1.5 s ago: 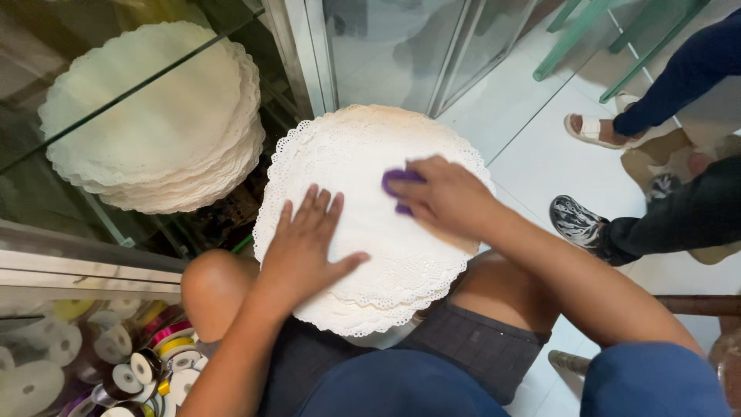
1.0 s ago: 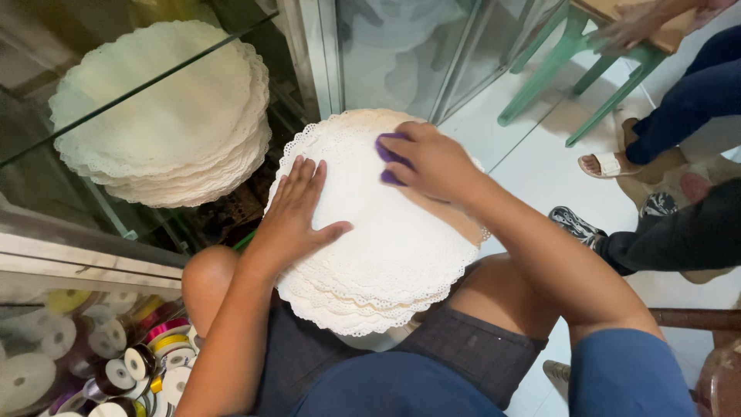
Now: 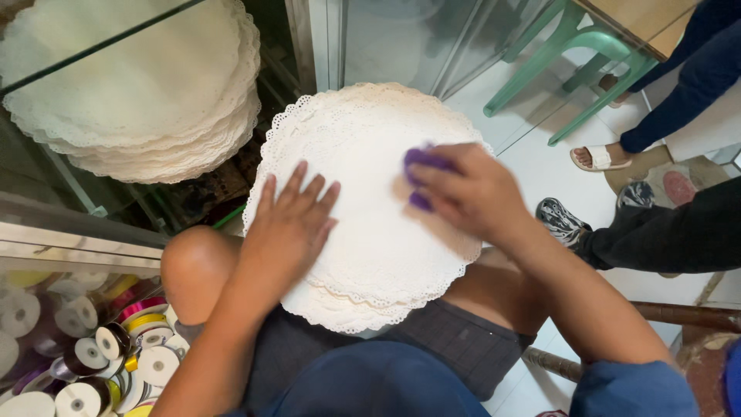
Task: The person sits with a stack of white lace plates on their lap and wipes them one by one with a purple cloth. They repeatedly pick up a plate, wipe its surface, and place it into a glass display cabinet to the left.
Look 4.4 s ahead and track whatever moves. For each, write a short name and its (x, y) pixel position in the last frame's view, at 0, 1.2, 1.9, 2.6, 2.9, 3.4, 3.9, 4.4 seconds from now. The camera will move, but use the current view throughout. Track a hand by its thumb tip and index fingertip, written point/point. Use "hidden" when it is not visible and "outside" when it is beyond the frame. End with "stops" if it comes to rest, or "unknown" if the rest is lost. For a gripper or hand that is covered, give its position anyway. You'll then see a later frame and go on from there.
purple cloth: (424, 174) (380, 135) (417, 227) (373, 189) (380, 127) (431, 232) (478, 144) (453, 163)
white lace paper plate: (370, 195) (365, 199) (381, 196) (367, 198) (363, 197) (380, 199) (387, 199) (379, 199)
left hand: (342, 229)/(340, 194) (346, 263)/(297, 190) (316, 242)/(317, 196) (334, 273)/(351, 252) (330, 268)/(352, 242) (337, 262)/(353, 236) (343, 213)/(345, 179) (364, 141)/(364, 114)
right hand: (421, 201)/(409, 180) (365, 161)/(359, 140) (398, 300)/(379, 291) (329, 229)/(312, 215) (376, 151)/(364, 133) (400, 292)/(382, 283) (491, 126)/(489, 110) (451, 169)/(444, 151)

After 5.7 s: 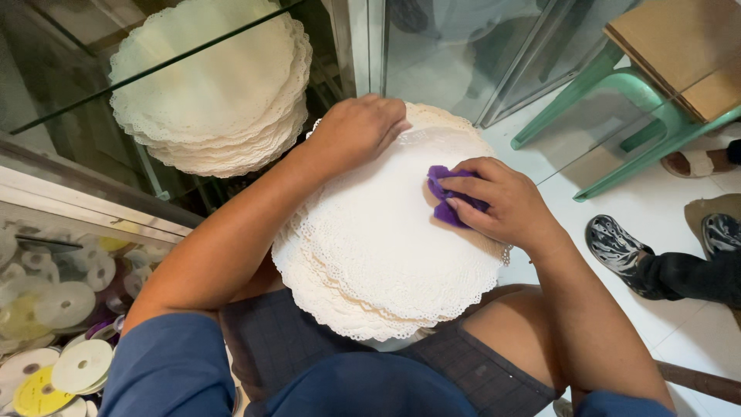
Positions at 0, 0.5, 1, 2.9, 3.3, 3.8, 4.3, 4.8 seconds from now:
purple cloth: (452, 195) (451, 196) (463, 195) (452, 198) (447, 203) (511, 164) (528, 161) (386, 213)
white lace paper plate: (403, 220) (402, 218) (410, 209) (226, 66) (194, 75) stops
white lace paper plate: hidden hidden hidden (382, 214) (382, 214) (401, 206) (413, 212) (414, 217)
left hand: (401, 130)/(396, 131) (394, 145)/(396, 130) (381, 133)/(382, 136) (151, 66)/(159, 68) (252, 120)/(243, 137) (358, 156)/(356, 152) (347, 165)/(335, 158) (394, 341)/(406, 277)
right hand: (452, 205)/(443, 191) (450, 207)/(440, 192) (466, 200)/(457, 182) (454, 208)/(437, 184) (450, 210)/(432, 188) (525, 150)/(522, 132) (544, 139)/(545, 121) (375, 237)/(356, 212)

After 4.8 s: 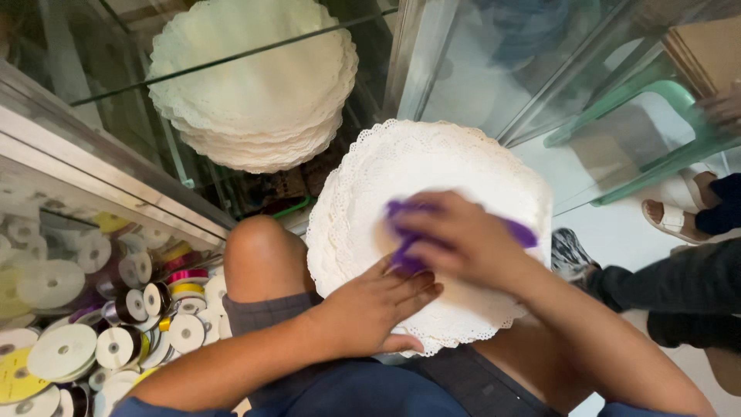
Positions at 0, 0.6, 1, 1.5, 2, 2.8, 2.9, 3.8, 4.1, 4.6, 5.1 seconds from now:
purple cloth: (434, 229) (407, 212) (465, 169) (521, 213) (416, 234) (431, 153) (443, 159) (412, 268) (492, 198) (435, 162) (409, 188)
white lace paper plate: (440, 234) (443, 231) (435, 230) (429, 229) (441, 229) (431, 231) (434, 231) (442, 223) (426, 224) (434, 225) (452, 225)
left hand: (424, 355)/(439, 293) (420, 356)/(433, 290) (422, 362)/(435, 291) (428, 363)/(440, 293) (425, 356)/(437, 294) (425, 353)/(433, 284) (409, 312)/(414, 258) (374, 252)/(384, 209) (374, 248)/(385, 207) (368, 246)/(375, 207) (348, 209)/(349, 193)
right hand: (421, 251)/(403, 225) (365, 253)/(346, 232) (449, 187)/(439, 162) (539, 237)/(541, 189) (425, 273)/(403, 244) (427, 178)/(419, 161) (439, 185)/(431, 166) (419, 300)/(401, 279) (482, 231)/(478, 207) (427, 198)/(416, 174) (410, 220)/(396, 199)

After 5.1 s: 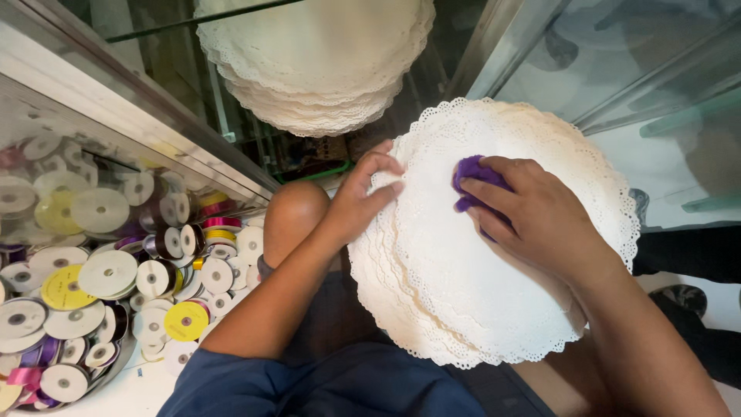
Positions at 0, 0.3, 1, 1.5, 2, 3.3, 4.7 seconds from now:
purple cloth: (477, 182) (447, 208) (431, 175) (423, 175) (450, 133) (420, 295) (538, 177)
white lace paper plate: (512, 226) (512, 222) (502, 226) (503, 229) (504, 230) (504, 226) (489, 234)
left hand: (400, 193)/(404, 175) (399, 199)/(397, 203) (396, 207)/(399, 205) (395, 207)/(395, 204) (402, 204)/(395, 203) (395, 199)/(390, 204) (472, 315)/(484, 256)
right hand: (471, 220)/(458, 192) (453, 245)/(433, 218) (433, 219)/(413, 189) (427, 204)/(407, 175) (445, 175)/(435, 150) (425, 332)/(407, 313) (524, 214)/(517, 186)

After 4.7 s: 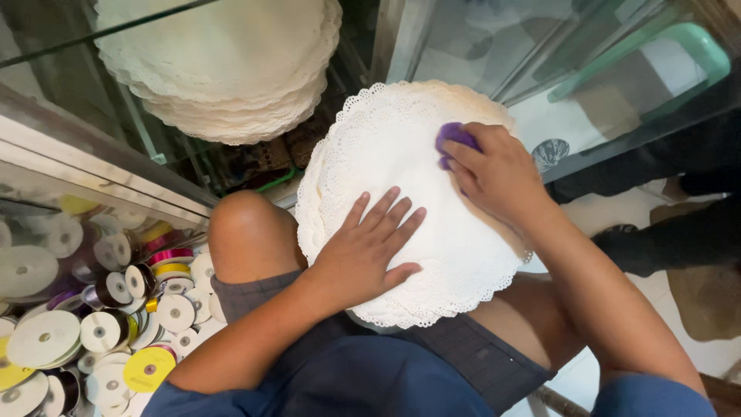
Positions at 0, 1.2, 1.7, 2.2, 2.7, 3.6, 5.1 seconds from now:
purple cloth: (455, 142) (438, 221) (514, 129) (575, 147) (568, 160) (518, 170) (468, 184)
white lace paper plate: (423, 199) (432, 204) (434, 199) (442, 192) (440, 120) (422, 207) outside
left hand: (422, 275)/(423, 222) (400, 248)/(413, 205) (415, 309)/(433, 226) (421, 264)/(421, 257) (344, 151)/(353, 142) (328, 154)/(312, 163) outside
right hand: (451, 177)/(440, 154) (443, 248)/(424, 238) (510, 135)/(510, 121) (615, 138)/(611, 116) (593, 158)/(584, 143) (485, 212)/(470, 193) (473, 202)/(458, 183)

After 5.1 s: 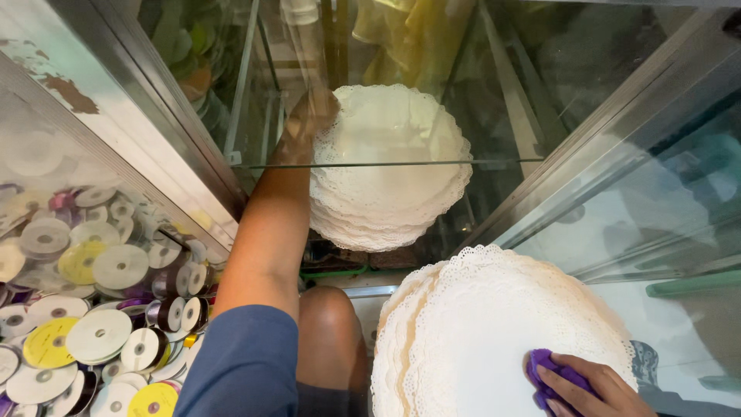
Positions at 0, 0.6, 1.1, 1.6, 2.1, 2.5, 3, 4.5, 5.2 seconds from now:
purple cloth: (551, 378) (550, 378) (550, 376) (553, 373) (523, 371) (490, 362) (497, 348) (525, 321) (478, 355)
white lace paper plate: (388, 151) (385, 152) (377, 155) stops
left hand: (312, 121)/(314, 114) (325, 108)/(336, 105) (408, 164)/(391, 133) outside outside outside outside outside outside
right hand: (552, 401)/(540, 373) (552, 404)/(541, 376) (550, 408)/(539, 373) (551, 402)/(540, 368) (475, 395)/(460, 365) (439, 393)/(421, 370) (439, 365)/(425, 348) (501, 349)/(497, 326) (470, 394)/(461, 366)

